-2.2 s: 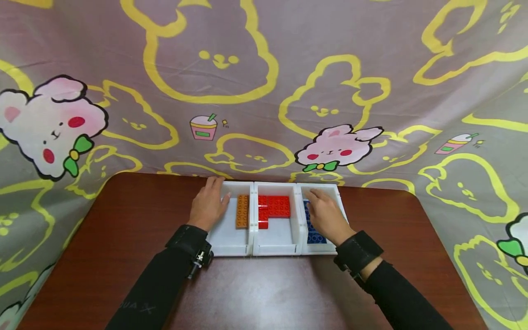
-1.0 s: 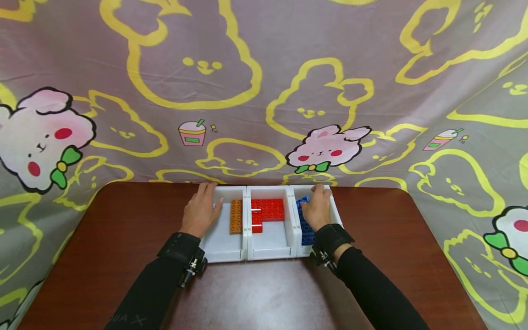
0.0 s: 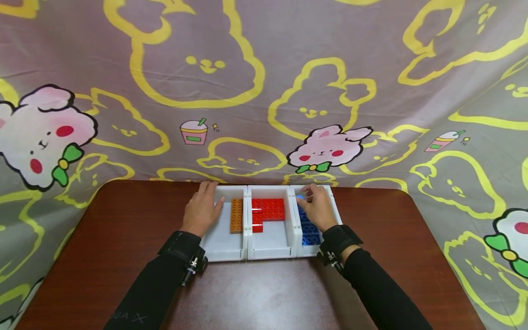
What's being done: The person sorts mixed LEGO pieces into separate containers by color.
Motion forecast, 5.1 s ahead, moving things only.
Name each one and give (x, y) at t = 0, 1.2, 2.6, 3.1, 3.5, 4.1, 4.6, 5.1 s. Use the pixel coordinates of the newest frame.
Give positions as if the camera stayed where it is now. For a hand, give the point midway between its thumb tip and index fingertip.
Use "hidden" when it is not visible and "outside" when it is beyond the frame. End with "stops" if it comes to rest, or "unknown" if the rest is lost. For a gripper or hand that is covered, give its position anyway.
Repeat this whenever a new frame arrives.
right hand: (296, 196) (301, 210) (308, 202) (294, 209) (303, 213) (308, 215) (307, 211) (299, 219)

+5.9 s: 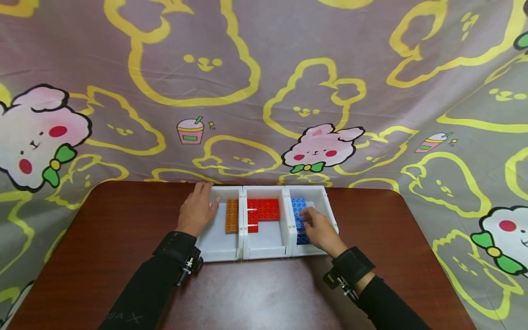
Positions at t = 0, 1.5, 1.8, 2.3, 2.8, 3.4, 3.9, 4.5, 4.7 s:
small glossy red LEGO brick: (252, 225) (252, 225) (252, 225) (252, 225) (252, 225) (264, 237) hidden hidden hidden
small glossy red LEGO brick: (252, 207) (252, 207) (252, 207) (252, 207) (252, 207) (252, 207) (252, 207) (252, 216) (254, 235)
right hand: (300, 219) (298, 233) (298, 238) (298, 236) (259, 220) (263, 239) (267, 234) (248, 224) (252, 237)

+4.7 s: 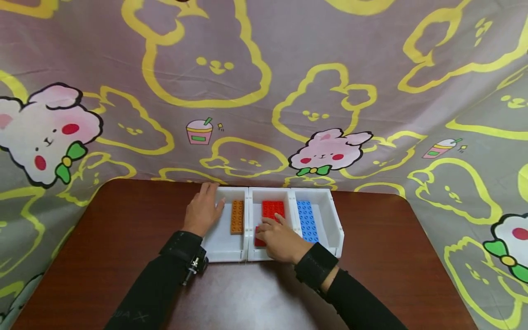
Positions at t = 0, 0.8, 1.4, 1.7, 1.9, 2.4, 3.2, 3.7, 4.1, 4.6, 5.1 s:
small glossy red LEGO brick: hidden (282, 242) (282, 242) (279, 241) (278, 239) (276, 213) (278, 209) stops
small glossy red LEGO brick: (260, 237) (269, 239) (269, 239) (269, 239) (269, 239) (269, 239) (277, 236) (277, 227) stops
right hand: (258, 238) (270, 218) (264, 216) (274, 235) (272, 237) (269, 208) (272, 247) (277, 235) stops

